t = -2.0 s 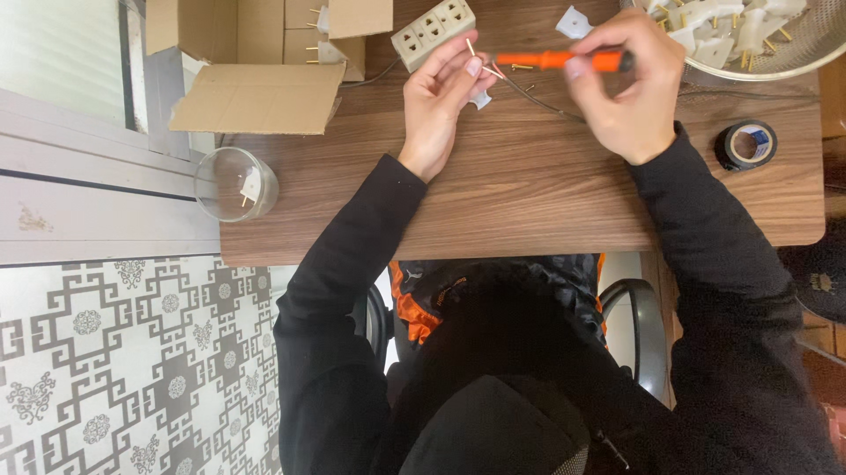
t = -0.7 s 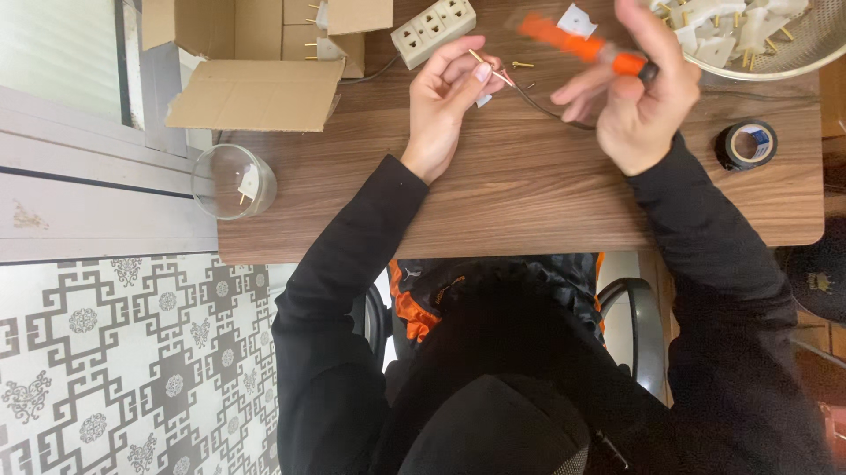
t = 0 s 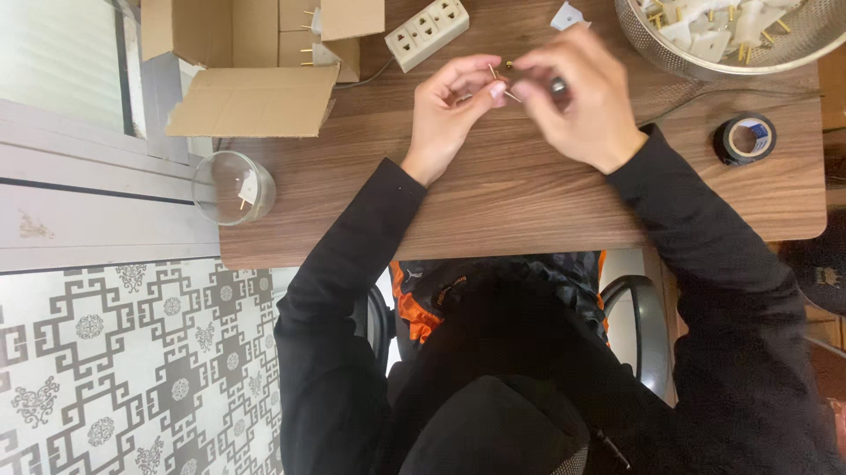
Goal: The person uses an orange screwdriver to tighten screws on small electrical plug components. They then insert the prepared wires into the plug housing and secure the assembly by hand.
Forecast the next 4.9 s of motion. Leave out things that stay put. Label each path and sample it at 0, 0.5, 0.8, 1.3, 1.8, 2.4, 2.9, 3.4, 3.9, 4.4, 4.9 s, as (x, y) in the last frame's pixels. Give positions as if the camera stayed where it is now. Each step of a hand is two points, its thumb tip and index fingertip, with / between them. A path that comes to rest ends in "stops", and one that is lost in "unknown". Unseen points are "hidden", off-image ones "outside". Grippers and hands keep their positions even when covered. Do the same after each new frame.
orange screwdriver: (556, 87) (540, 101) (538, 97) (537, 98) (561, 100) (557, 98) (548, 94) (546, 95) (533, 85) (565, 35) outside
brass plug pin: (494, 73) (490, 73) (491, 74) (490, 74) (456, 53) (469, 59) (469, 59) (467, 58) (465, 57) (465, 54) outside
dark cable with stripped ends: (654, 120) (634, 125) (636, 124) (636, 123) (642, 127) stops
left hand: (504, 91)/(500, 63) (499, 87)/(499, 67) (495, 84)/(500, 72) (494, 82)/(498, 72) (463, 58)/(463, 53) (474, 65)/(473, 62) (474, 65)/(475, 61) (472, 64)/(473, 60) (471, 64)/(473, 57) (470, 62)/(470, 47) outside
right hand: (520, 79)/(522, 66) (505, 82)/(504, 83) (512, 81)/(512, 77) (513, 81)/(515, 79) (509, 98)/(508, 95) (510, 98)/(504, 89) (504, 95)/(500, 89) (492, 95)/(486, 88) (499, 75)/(498, 79) (538, 19)/(535, 20) outside

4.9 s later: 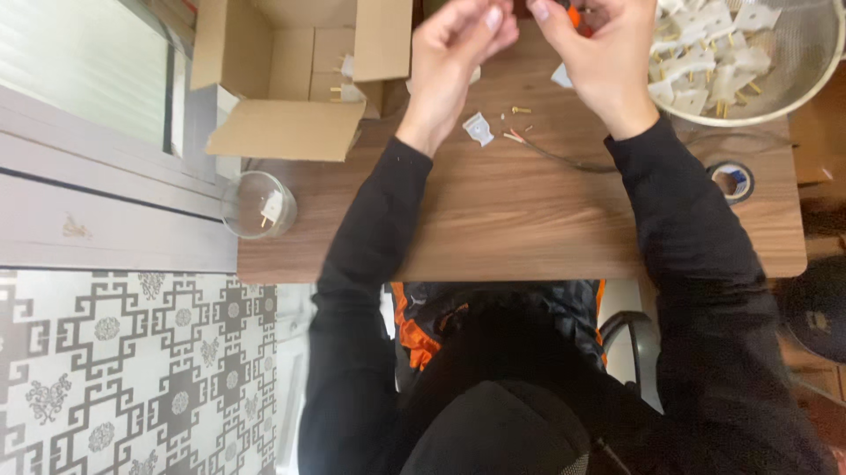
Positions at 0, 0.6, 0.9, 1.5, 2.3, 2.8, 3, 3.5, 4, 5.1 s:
orange screwdriver: (574, 15) outside outside outside outside outside outside outside (596, 0) (588, 6)
brass plug pin: (495, 51) outside outside outside outside outside outside outside stops
left hand: (497, 16)/outside outside outside outside outside stops
right hand: outside/(545, 8) outside outside outside outside outside outside outside outside outside

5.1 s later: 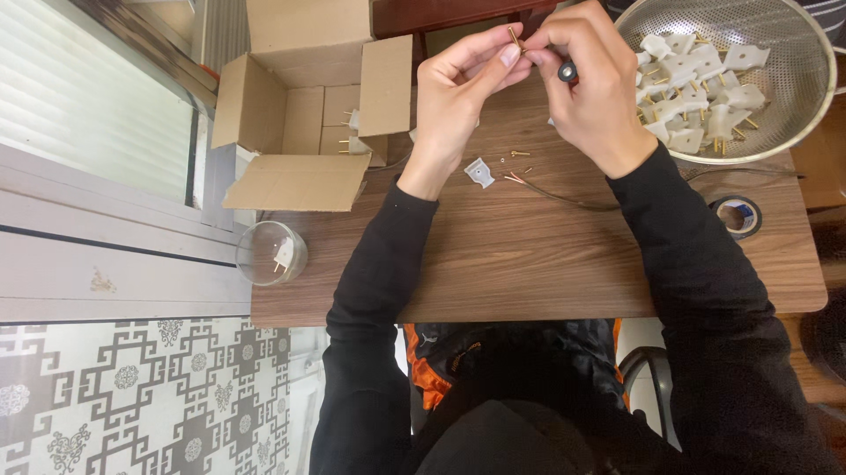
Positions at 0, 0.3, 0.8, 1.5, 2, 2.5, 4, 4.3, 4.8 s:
orange screwdriver: (568, 73) (568, 74) (571, 86) (613, 68) (608, 69) (606, 70) (605, 72) (606, 72) (595, 76)
left hand: (516, 54)/(519, 30) (516, 56)/(518, 31) (515, 61)/(518, 35) (519, 65)/(525, 43) (517, 65)/(522, 42) (514, 62)/(520, 40) (519, 65)/(524, 47) stops
right hand: (540, 36)/(533, 44) (533, 39)/(532, 46) (532, 48)/(528, 51) (550, 49)/(543, 60) (535, 57)/(540, 59) (535, 56)/(536, 57) (530, 60)/(543, 61) (534, 65)/(546, 67) (527, 65)/(545, 68)

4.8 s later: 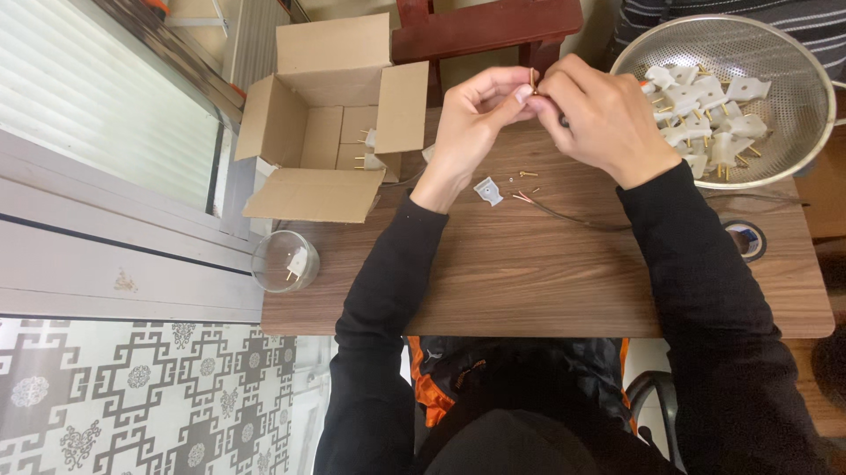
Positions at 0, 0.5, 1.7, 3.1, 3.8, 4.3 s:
orange screwdriver: (601, 103) (573, 118) (579, 96) (611, 85) (601, 94) (591, 75)
brass plug pin: (531, 78) (530, 75) (518, 68) (502, 60) stops
left hand: (530, 92)/(535, 77) (527, 90)/(533, 74) (519, 79)/(522, 55) (502, 72)/(511, 47) stops
right hand: (537, 91)/(554, 95) (545, 83)/(544, 85) (526, 89)/(543, 82) (589, 69)/(594, 74) (584, 87)/(582, 84) (567, 79)/(586, 71)

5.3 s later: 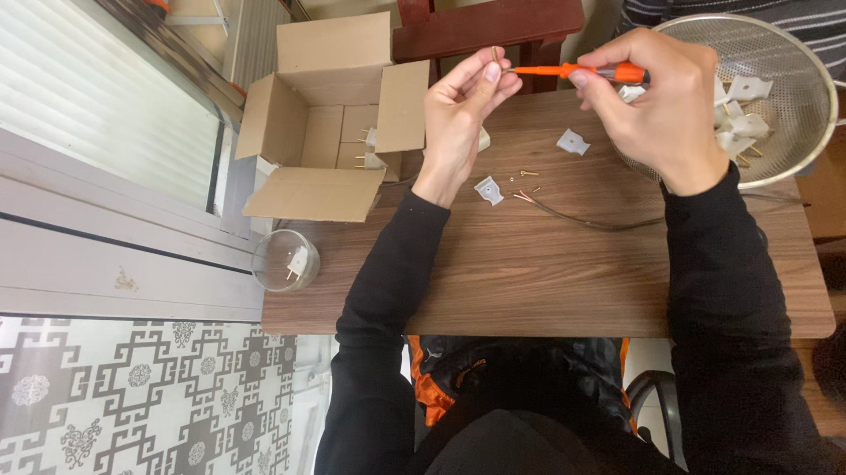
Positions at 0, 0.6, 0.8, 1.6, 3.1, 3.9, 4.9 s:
orange screwdriver: (582, 71) hidden hidden (555, 120) (544, 179) stops
brass plug pin: (497, 58) hidden hidden (469, 204) stops
left hand: (496, 70)/(500, 53) (492, 76)/(499, 67) (495, 78)/(495, 83) (470, 207)/(469, 202) (393, 58)/outside (374, 72)/(413, 38) (503, 143)/(513, 83)

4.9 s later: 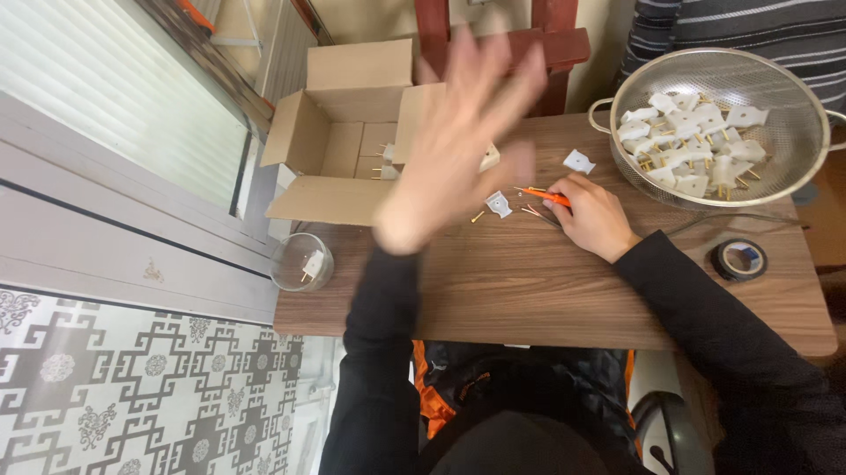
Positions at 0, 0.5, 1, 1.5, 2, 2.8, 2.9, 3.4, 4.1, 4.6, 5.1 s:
orange screwdriver: (554, 198) (554, 200) (558, 190) (581, 172) (582, 188) (619, 142) (626, 111) (558, 187) (558, 189) (560, 179) (648, 127)
brass plug pin: (535, 189) (535, 189) (535, 189) (535, 189) (539, 190) (536, 112) (532, 111) (511, 105) hidden hidden hidden
left hand: (517, 156)/(529, 101) (530, 183)/(550, 113) (455, 70)/(484, 33) (499, 120)/(559, 74) (534, 195)/(529, 189) (532, 132)/(538, 118) (526, 123)/(532, 111) (512, 115)/(521, 105) (507, 117)/(518, 117) (498, 117)/(510, 126) (500, 119)/(504, 121)
right hand: (551, 204)/(551, 195) (551, 204)/(553, 201) (558, 191)/(562, 194) (573, 174)/(574, 174) (567, 177)/(564, 172) (590, 133)/(585, 145) (587, 107)/(583, 119) (546, 194)/(560, 197) (547, 206)/(559, 194) (538, 185)/(556, 184) (619, 117)/(642, 138)

